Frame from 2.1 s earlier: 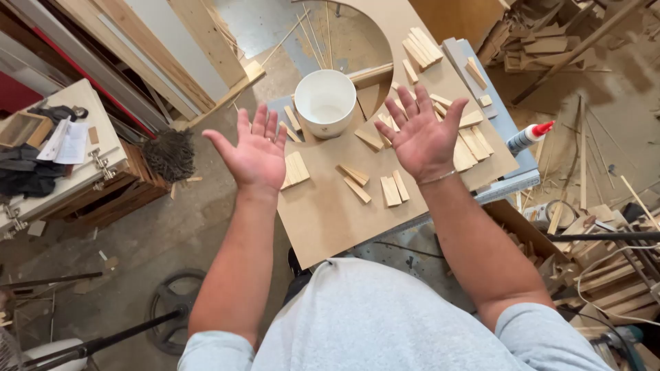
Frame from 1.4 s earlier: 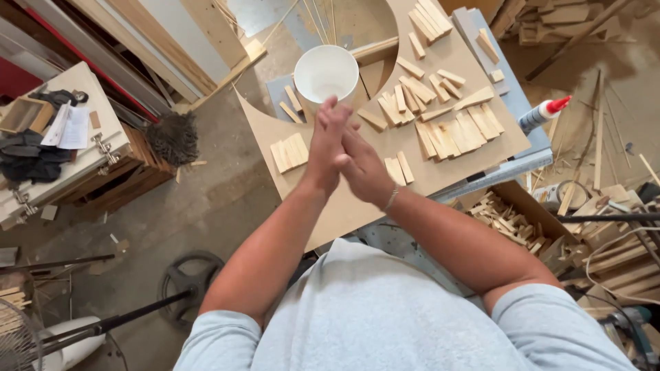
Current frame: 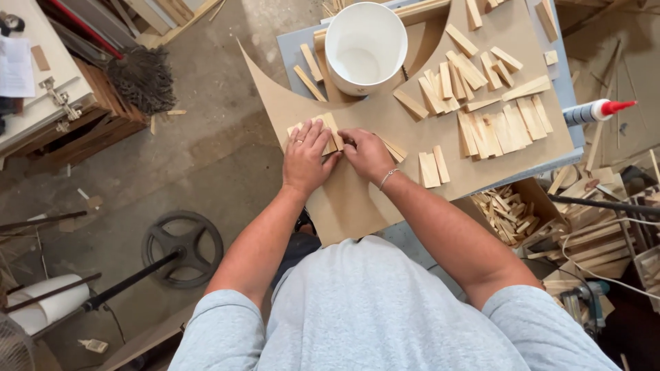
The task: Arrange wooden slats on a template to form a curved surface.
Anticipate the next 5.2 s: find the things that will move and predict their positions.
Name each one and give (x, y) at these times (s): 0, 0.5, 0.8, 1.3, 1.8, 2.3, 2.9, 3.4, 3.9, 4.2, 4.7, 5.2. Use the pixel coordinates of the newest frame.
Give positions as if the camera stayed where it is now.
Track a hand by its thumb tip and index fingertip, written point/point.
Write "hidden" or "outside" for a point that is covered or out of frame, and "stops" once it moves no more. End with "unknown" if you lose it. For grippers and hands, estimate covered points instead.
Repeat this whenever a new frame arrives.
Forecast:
tapered wooden slat: (393, 148) (386, 147) (363, 162) (341, 126) (342, 129) (340, 125) (341, 122) (343, 126) (343, 126) (343, 126) (343, 126) hidden
light pine slat: (292, 132) (292, 132) (292, 132) (278, 150) (284, 147) stops
set of three wooden slats: (433, 167) (433, 167) (433, 167) (433, 167) (433, 167) (433, 167) (433, 167) (433, 167) (411, 160) (377, 119) (358, 119) (358, 120)
left hand: (340, 156)/(329, 131) (349, 158)/(341, 138) (364, 168)/(362, 174) (277, 148)/(280, 157) (297, 160)/(282, 147) (301, 169)/(294, 155) (301, 168)/(296, 156) (303, 179)/(295, 164) (379, 203)/(378, 197) (391, 204)/(390, 201) (355, 160)/(346, 130) (366, 142)/(360, 114)
right hand: (345, 146)/(340, 134) (390, 160)/(397, 149) (363, 173)/(371, 174) (345, 141)/(352, 135) (351, 148)/(344, 126) (352, 150)/(343, 132) (350, 149)/(343, 133) (383, 185)/(387, 165) (409, 177)/(426, 169) (380, 138)/(396, 129) (379, 139)/(377, 119) (374, 136)/(370, 117)

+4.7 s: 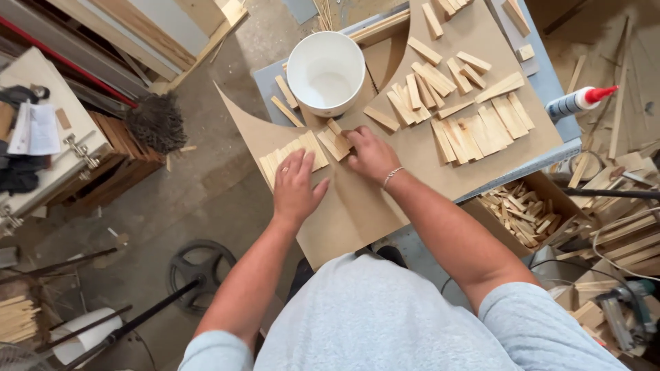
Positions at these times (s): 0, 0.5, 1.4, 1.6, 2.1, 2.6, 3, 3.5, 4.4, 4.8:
tan wooden wedge slat: (382, 118) (382, 118) (382, 118) (374, 113) (345, 132) (341, 137) (330, 132) (330, 132) (330, 132) hidden
left hand: (327, 181)/(313, 154) (339, 163)/(329, 137) (336, 162)/(329, 138) (316, 155)/(299, 133) (263, 174)/(256, 169) (266, 179)/(261, 172) (263, 181)/(254, 175) (327, 194)/(324, 186) (502, 293)/(496, 290) (500, 295)/(498, 290)
right hand: (351, 158)/(348, 140) (346, 156)/(340, 139) (347, 157)/(342, 146) (378, 132)/(375, 124) (355, 144)/(353, 137) (354, 143)/(350, 135) (436, 158)/(444, 139) (464, 177)/(474, 162) (491, 307)/(494, 301) (509, 282)/(517, 279)

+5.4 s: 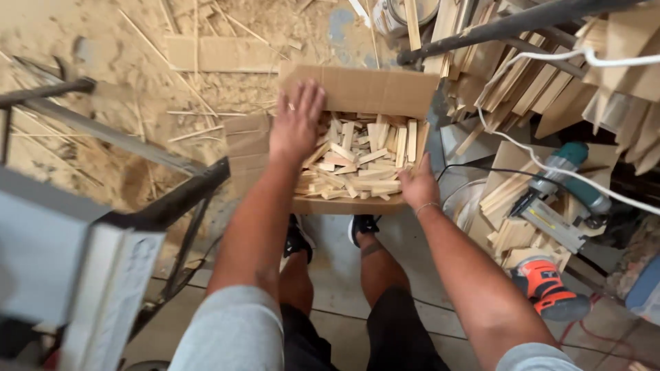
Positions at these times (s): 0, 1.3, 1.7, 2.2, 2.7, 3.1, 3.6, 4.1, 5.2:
small bunch of wooden slats: hidden (364, 163) (353, 161) (408, 163) (407, 162) (403, 158) (403, 158) (409, 155) (418, 197)
handful of wooden slats: hidden hidden hidden (314, 152) (312, 158) (306, 162) (300, 170) (301, 168) (300, 269)
left hand: (315, 124)/(323, 92) (321, 253)/(314, 249) (341, 184)/(332, 176) (335, 185)/(324, 139) (333, 185)/(321, 149) (323, 173)/(310, 151) (321, 184)/(322, 169) (319, 170)/(320, 160) (324, 265)/(318, 249)
right hand: (401, 171)/(427, 154) (364, 190)/(353, 156) (338, 181)/(358, 147) (388, 162)/(399, 152) (389, 166)/(402, 152) (385, 165)/(400, 150) (384, 164)/(399, 148) (388, 156)/(403, 142) (397, 200)/(405, 172)

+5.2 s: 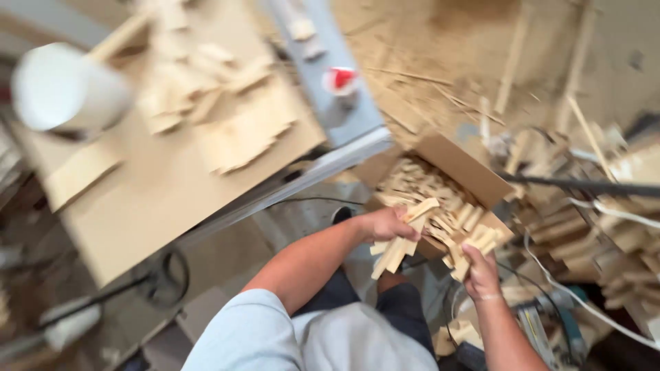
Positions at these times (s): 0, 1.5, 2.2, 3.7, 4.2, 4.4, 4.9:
small bunch of wooden slats: (475, 250) (128, 192) stops
handful of wooden slats: (402, 235) (90, 215) stops
wooden slat with knot: hidden hidden (52, 226) (50, 243) stops
plain pine slat: hidden hidden (9, 173) (25, 300) stops
left hand: (419, 241)/(417, 232) (19, 268)/(19, 245) (40, 256)/(54, 242) (46, 329)/(24, 303) (61, 321)/(26, 300) (59, 325)/(18, 300) (50, 318)/(24, 296)
right hand: (463, 243)/(475, 232) (84, 213)/(81, 188) (33, 205)/(29, 192) (92, 259)/(110, 248) (30, 305)/(52, 291) (43, 304)/(56, 290) (45, 311)/(68, 300)

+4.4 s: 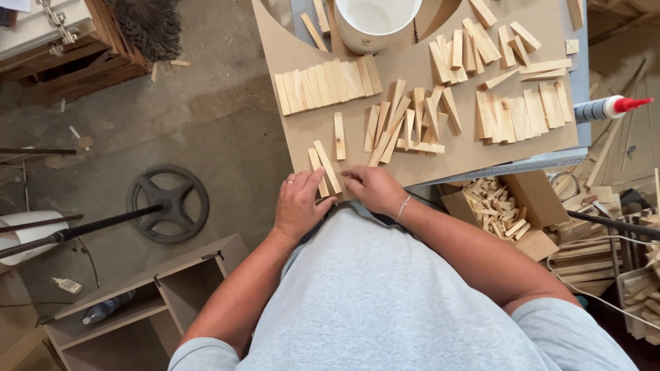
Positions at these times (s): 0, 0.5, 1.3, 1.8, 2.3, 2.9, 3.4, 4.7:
long wooden slat: (327, 167) (338, 166) outside outside outside outside outside hidden
left hand: (334, 201)/(322, 170) (330, 194)/(327, 170) (328, 195)/(314, 173) (325, 195)/(310, 176) (330, 190)/(317, 171) (332, 189)/(318, 170) (335, 189)/(322, 168) (312, 149)/(306, 135)
right hand: (347, 180)/(342, 173) (356, 185)/(360, 184) outside outside outside outside/(509, 1) outside (342, 159)/(336, 146)

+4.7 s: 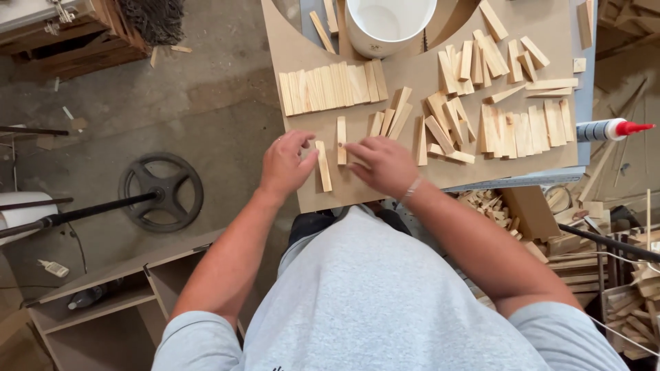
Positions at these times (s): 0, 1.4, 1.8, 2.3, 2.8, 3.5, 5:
wooden slat with knot: (341, 140) (328, 155) (326, 154) (324, 145) stops
plain pine slat: (324, 166) (317, 155) (315, 154) (313, 142) stops
thin wooden slat: hidden (347, 133) (337, 156) stops
thin wooden slat: hidden (368, 181) (368, 181) (372, 189) (363, 166) (350, 153) (341, 157)
left hand: (318, 152)/(313, 138) (335, 185)/(328, 162) (333, 184)/(325, 160) (341, 185)/(334, 162) (338, 181)/(335, 163) (337, 182)/(334, 163) (339, 189)/(335, 165)
right hand: (349, 165)/(344, 151) (362, 152)/(362, 138) (342, 165)/(347, 163) (390, 162)/(388, 161) (363, 156)/(372, 156) (354, 159)/(358, 146) (363, 166)/(363, 166)

